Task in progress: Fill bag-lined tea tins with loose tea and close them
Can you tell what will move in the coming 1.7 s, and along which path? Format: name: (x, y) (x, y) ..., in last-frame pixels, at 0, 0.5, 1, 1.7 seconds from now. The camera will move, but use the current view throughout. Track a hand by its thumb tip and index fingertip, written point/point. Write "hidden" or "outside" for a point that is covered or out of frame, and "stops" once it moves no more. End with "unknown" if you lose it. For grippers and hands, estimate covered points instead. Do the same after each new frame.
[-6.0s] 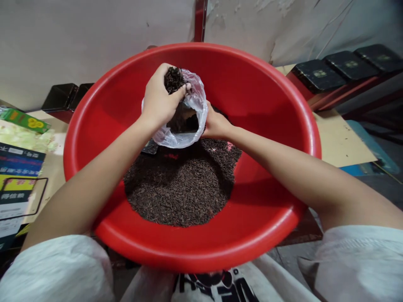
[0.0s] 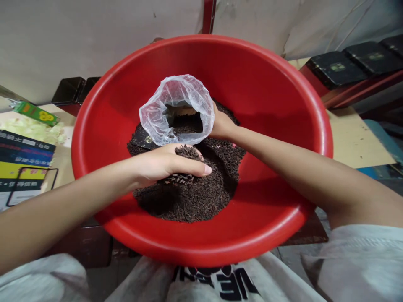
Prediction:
left hand: (211, 172)/(202, 167) (199, 94)/(192, 88) (203, 193)/(200, 181) (207, 180)/(205, 165)

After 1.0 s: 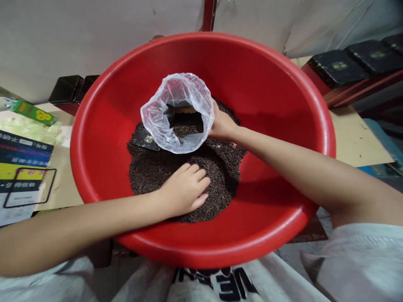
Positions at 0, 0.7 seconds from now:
left hand: (205, 194)/(201, 181) (209, 180)/(206, 164)

